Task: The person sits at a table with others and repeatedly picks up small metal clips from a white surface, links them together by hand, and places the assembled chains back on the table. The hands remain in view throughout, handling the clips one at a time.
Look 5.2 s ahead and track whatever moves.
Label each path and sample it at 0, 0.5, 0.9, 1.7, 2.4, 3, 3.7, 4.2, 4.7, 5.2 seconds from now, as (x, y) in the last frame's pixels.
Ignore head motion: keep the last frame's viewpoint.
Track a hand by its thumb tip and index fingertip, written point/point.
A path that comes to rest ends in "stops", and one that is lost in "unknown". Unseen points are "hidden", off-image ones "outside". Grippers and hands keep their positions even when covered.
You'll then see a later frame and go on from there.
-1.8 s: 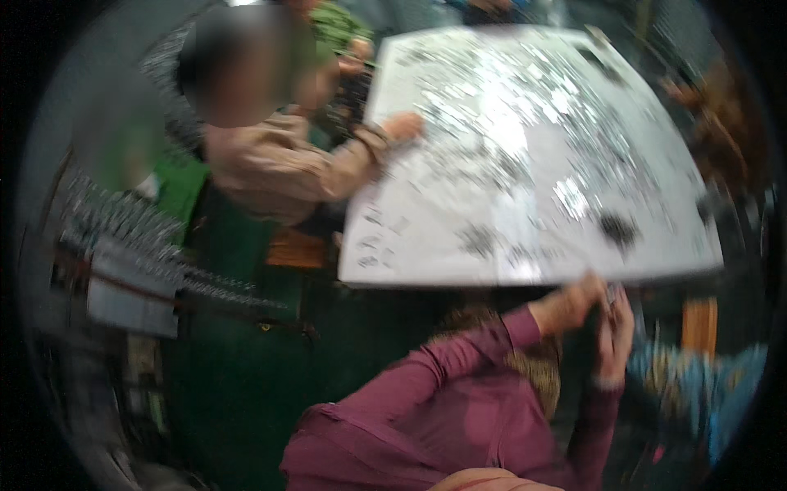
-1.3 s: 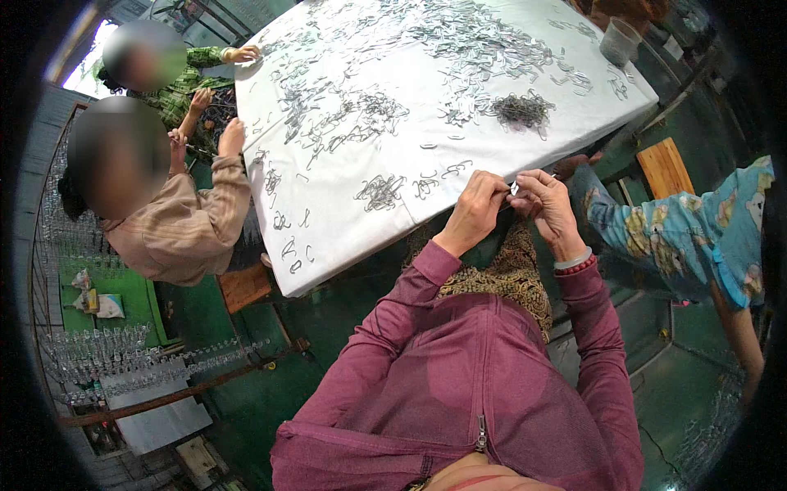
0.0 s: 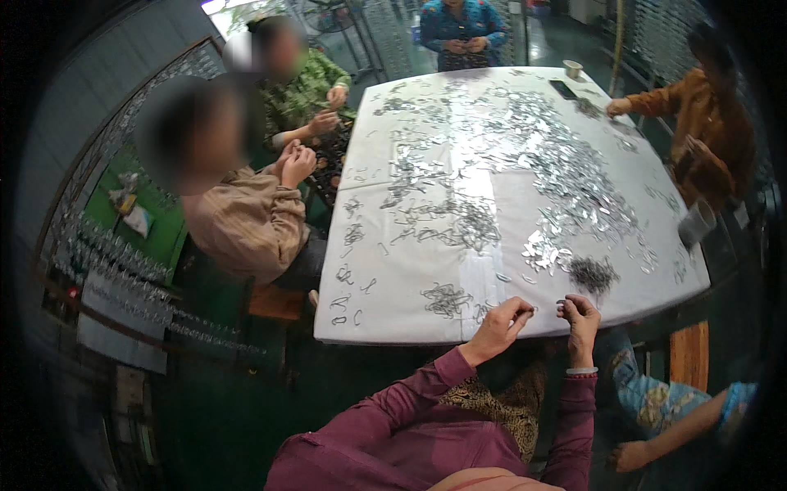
small bunch of silver metal clips: (561, 303) (554, 314) (552, 324) (552, 322) (558, 304) (526, 332) (533, 352) (535, 367) (521, 361) (536, 360)
dark C-shaped wire hook: (535, 308) (545, 310) (546, 319) (546, 323) (405, 272) (419, 266) stops
left hand: (527, 316)/(530, 310) (538, 314)/(538, 311) (540, 326)/(539, 324) (540, 322)/(540, 321) (402, 268)/(403, 264) (507, 324)/(513, 312) (525, 357)/(532, 353) (524, 374)/(528, 370) (508, 365)/(511, 356) (335, 316)/(332, 313)
right hand: (567, 303)/(567, 299) (560, 313)/(558, 307) (558, 323)/(555, 315) (559, 319)/(559, 318) (556, 316)/(554, 311) (526, 338)/(531, 337) (541, 354)/(546, 345) (545, 364)/(545, 362) (531, 359)/(529, 358) (542, 357)/(537, 358)

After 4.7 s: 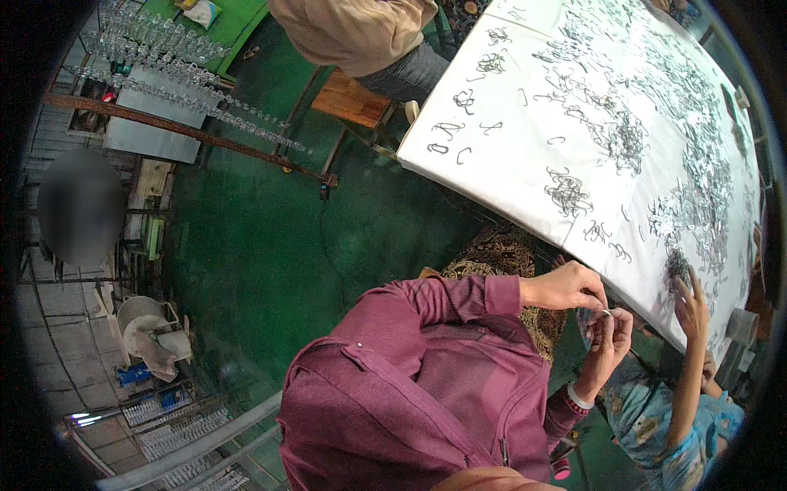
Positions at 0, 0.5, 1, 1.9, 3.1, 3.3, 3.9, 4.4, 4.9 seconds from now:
small bunch of silver metal clips: (606, 312) (615, 321) (602, 294) (628, 292) (614, 292) stops
dark C-shaped wire hook: (438, 149) (440, 145) (426, 142) (628, 290) (605, 295) (605, 294) (609, 297) stops
left hand: (597, 308)/(602, 300) (436, 140)/(433, 135) (427, 144)/(424, 139) (627, 288)/(628, 285) (605, 299)/(604, 296) (604, 299)/(604, 297) (607, 301)/(605, 299) (609, 301)/(610, 302) (612, 299)/(612, 302)
right hand: (613, 316)/(611, 313) (622, 322)/(616, 319) (612, 305)/(609, 294) (629, 292)/(627, 291) (619, 296)/(621, 294) (620, 296)/(622, 293) (625, 302)/(627, 299) stops

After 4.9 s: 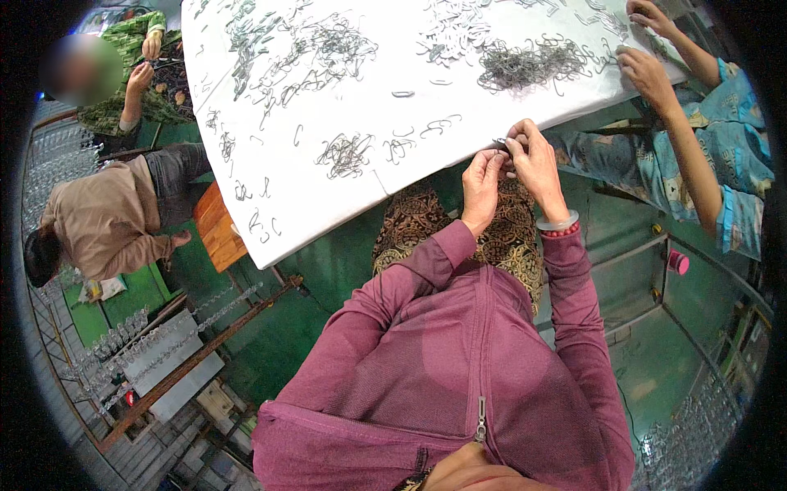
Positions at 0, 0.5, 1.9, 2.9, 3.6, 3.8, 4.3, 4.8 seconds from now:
small bunch of silver metal clips: (502, 144) (501, 144) (516, 143) (507, 154) (487, 111) (492, 121) (457, 159) (459, 179)
dark C-shaped wire hook: (503, 151) (502, 151) hidden (496, 159) (304, 204) (299, 191) (278, 187) (278, 187)
left hand: (498, 155)/(506, 155) (501, 155)/(508, 156) (505, 159)/(510, 146) (490, 167)/(491, 161) (305, 213)/(303, 212) (299, 200)/(300, 199) (300, 169)/(293, 160) (445, 192)/(454, 183)
right hand: (512, 139)/(514, 136) (513, 142)/(515, 138) (507, 149)/(521, 140) (523, 150)/(517, 144) (489, 113)/(485, 100) (493, 115)/(491, 113) (460, 151)/(458, 148) (476, 181)/(475, 176)

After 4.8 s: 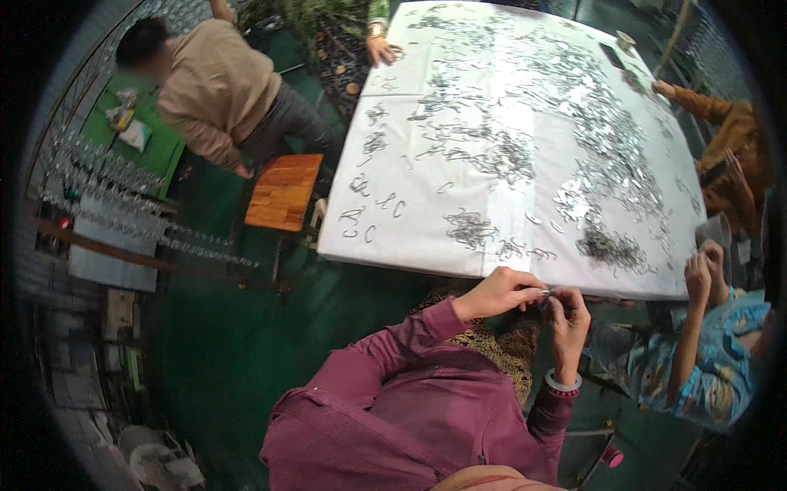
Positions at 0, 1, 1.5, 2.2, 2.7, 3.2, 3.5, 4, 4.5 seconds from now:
small bunch of silver metal clips: (546, 292) (531, 343) (524, 334) (539, 333) (527, 330) (524, 324) (516, 319) (516, 321) (529, 313)
left hand: (539, 294)/(543, 292) (525, 339)/(529, 338) (523, 327)/(528, 331) (532, 331)/(538, 333) (523, 327)/(529, 329) (519, 323)/(525, 323) (513, 317)/(519, 318) (512, 322)/(514, 324) (522, 314)/(526, 311)
right hand: (552, 300)/(553, 296) (539, 341)/(540, 342) (535, 334)/(536, 334) (543, 330)/(550, 323) (533, 326)/(538, 323) (532, 324)/(535, 323) (524, 321)/(526, 320) (525, 321)/(525, 319) (534, 313)/(533, 313)

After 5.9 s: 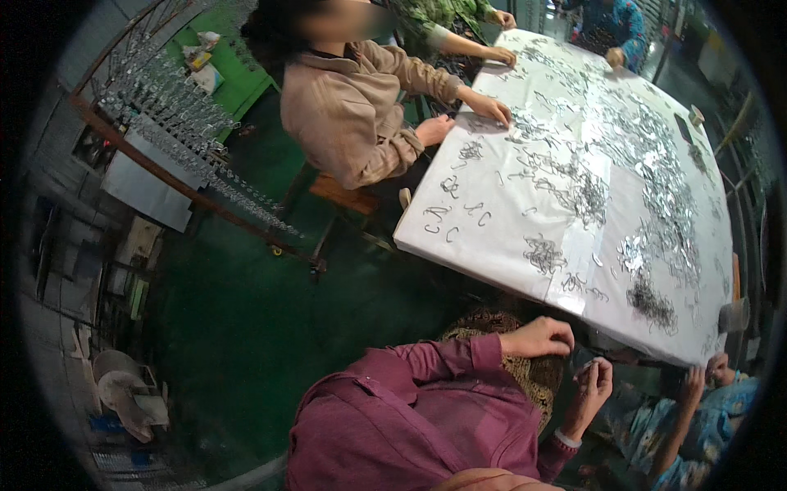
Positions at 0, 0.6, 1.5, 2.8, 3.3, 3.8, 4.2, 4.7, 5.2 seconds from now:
small bunch of silver metal clips: (592, 363) (590, 357) (577, 366) (588, 352) (600, 312) (602, 312) (600, 312) (602, 312) hidden
dark C-shaped wire hook: hidden hidden (587, 235) (578, 242) (603, 299) (602, 308) (601, 309) hidden hidden
left hand: (566, 351)/(569, 347) (493, 168)/(497, 162) (581, 238)/(584, 234) (579, 245)/(575, 241) (595, 300)/(593, 301) (599, 304)/(597, 302) (597, 305)/(595, 303) (599, 303)/(596, 302) (601, 312)/(597, 310)
right hand: (596, 362)/(591, 363) (595, 358)/(590, 356) (578, 363)/(586, 366) (593, 350)/(595, 347) (609, 313)/(614, 304) (605, 318)/(604, 315) stops

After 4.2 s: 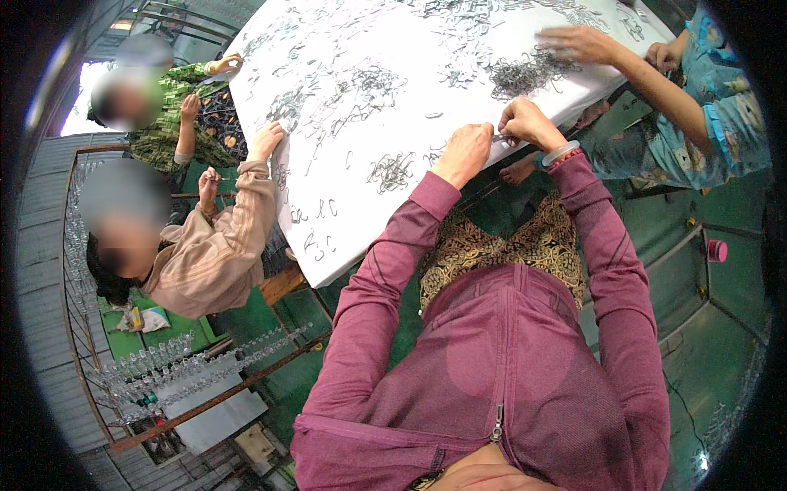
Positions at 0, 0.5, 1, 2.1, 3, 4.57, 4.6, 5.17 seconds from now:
small bunch of silver metal clips: (499, 136) (501, 133) hidden (501, 135) hidden (512, 145) (510, 147) (493, 166)
dark C-shaped wire hook: (494, 134) hidden hidden (495, 136) hidden hidden hidden (490, 172)
left hand: (486, 137)/(484, 137) (486, 133)/(484, 134) (496, 137)/(491, 140) (490, 137)/(488, 134) (507, 145)/(505, 141) (509, 121)/(511, 122) (509, 122)/(512, 124) (488, 166)/(498, 170)
right hand: (506, 130)/(504, 130) (506, 128)/(505, 129) (506, 131)/(503, 126) (507, 130)/(506, 120) (505, 130)/(513, 124) (514, 129)/(513, 137) (515, 130)/(514, 138) (507, 168)/(507, 177)

